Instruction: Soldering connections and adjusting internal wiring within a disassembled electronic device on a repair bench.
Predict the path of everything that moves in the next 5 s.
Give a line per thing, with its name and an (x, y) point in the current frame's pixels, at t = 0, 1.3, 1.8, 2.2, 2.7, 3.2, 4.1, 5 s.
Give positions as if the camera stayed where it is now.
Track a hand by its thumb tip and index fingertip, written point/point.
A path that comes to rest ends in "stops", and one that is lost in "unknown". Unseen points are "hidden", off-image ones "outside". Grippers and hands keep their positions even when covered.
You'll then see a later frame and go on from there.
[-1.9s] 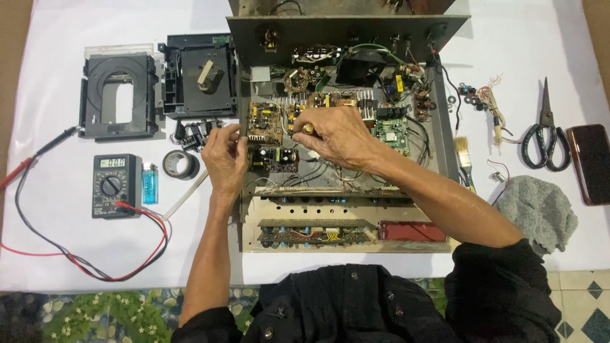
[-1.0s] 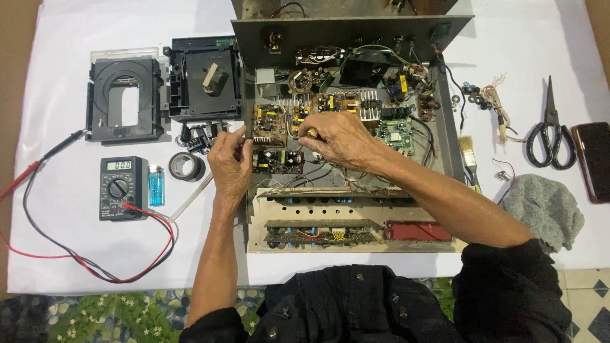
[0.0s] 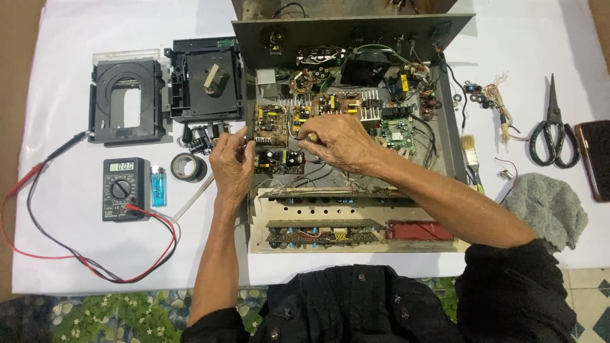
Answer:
slim screwdriver with brass-colored cap: (310, 137) (312, 134) (321, 124) (325, 119) (322, 123) (316, 133) (317, 131) (325, 124)
right hand: (301, 140)/(303, 138) (303, 136)/(305, 135) (309, 126)/(313, 125) (314, 117)/(317, 122) (310, 124)/(315, 124) (305, 132)/(309, 133) (306, 131)/(309, 132) (309, 122)/(315, 128)

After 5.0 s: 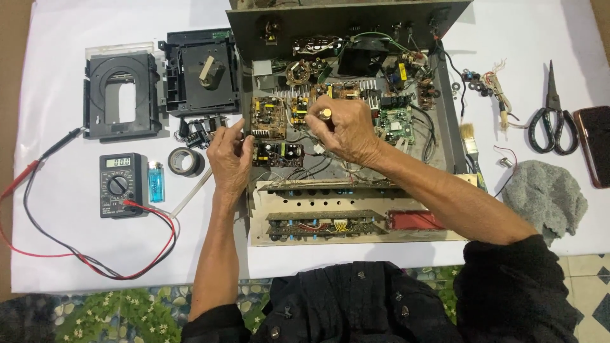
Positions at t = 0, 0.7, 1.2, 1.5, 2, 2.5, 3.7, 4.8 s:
slim screwdriver with brass-colored cap: (322, 114) (321, 115) (317, 121) (312, 132) (304, 145) (312, 132) (308, 138) (309, 132)
right hand: (307, 112)/(313, 118) (308, 112)/(310, 116) (303, 119)/(305, 120) (300, 131)/(304, 132) (299, 145)/(303, 139) (302, 133)/(305, 132) (300, 139)/(304, 136) (301, 130)/(303, 132)

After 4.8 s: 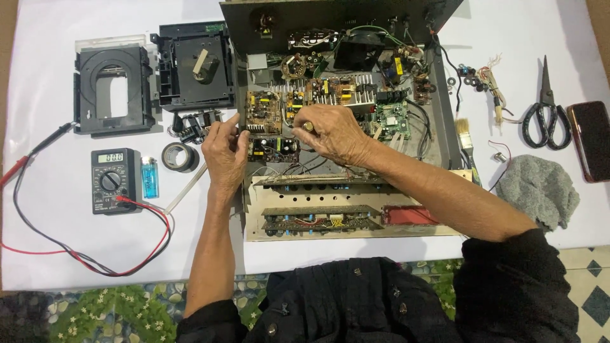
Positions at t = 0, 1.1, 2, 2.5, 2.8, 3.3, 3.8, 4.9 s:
slim screwdriver with brass-colored cap: (305, 127) (315, 111) (313, 111) (318, 102) (339, 73) (417, 64) (425, 51) (390, 60)
right hand: (297, 125)/(299, 126) (302, 112)/(315, 117) (305, 112)/(314, 118) (306, 103)/(313, 99) (327, 69)/(329, 73) (402, 56)/(397, 65) (418, 44)/(410, 48) (381, 59)/(377, 56)

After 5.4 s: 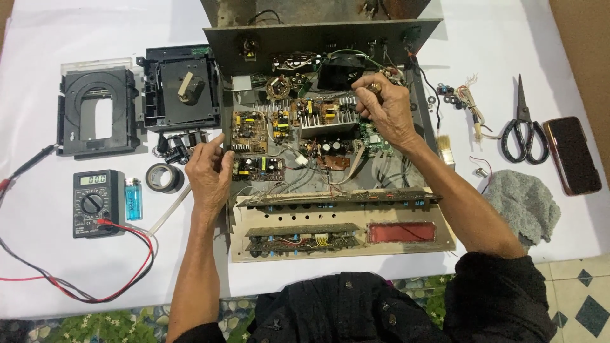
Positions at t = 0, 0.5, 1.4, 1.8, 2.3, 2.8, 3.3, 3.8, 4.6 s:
slim screwdriver with brass-colored cap: (370, 90) (371, 90) (366, 79) (318, 74) (315, 76) (316, 77) (317, 75) (321, 68) (329, 80)
left hand: (229, 151)/(222, 136) (229, 152)/(222, 136) (219, 137)/(212, 120) (301, 162)/(297, 122) (303, 163)/(302, 121) (302, 166)/(302, 121) (303, 167)/(301, 123) (304, 166)/(302, 124) (304, 169)/(302, 130)
right hand: (357, 87)/(354, 86) (359, 87)/(355, 86) (356, 77)/(349, 78) (311, 78)/(310, 72) (309, 79)/(307, 73) (312, 80)/(310, 73) (314, 76)/(314, 71) (318, 69)/(316, 66) (320, 81)/(322, 82)

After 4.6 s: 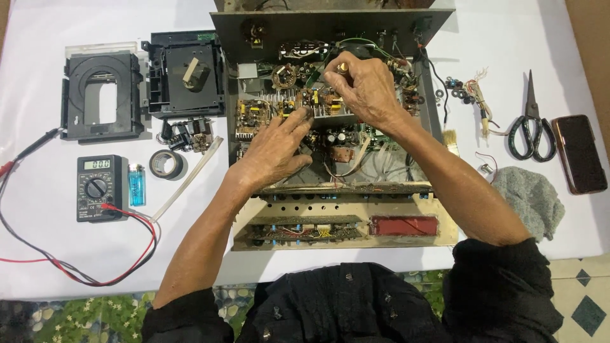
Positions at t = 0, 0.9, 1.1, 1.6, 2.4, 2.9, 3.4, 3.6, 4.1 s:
slim screwdriver with brass-colored cap: (339, 71) (340, 70) (342, 67) (352, 83) (357, 87) (378, 75) (433, 88) (433, 92) (435, 96)
right hand: (330, 70)/(331, 72) (331, 69)/(333, 71) (334, 66)/(334, 68) (341, 83)/(343, 86) (344, 93)/(345, 96) (365, 75)/(364, 79) (422, 83)/(416, 87) (420, 89)/(416, 90) (422, 92)/(418, 93)

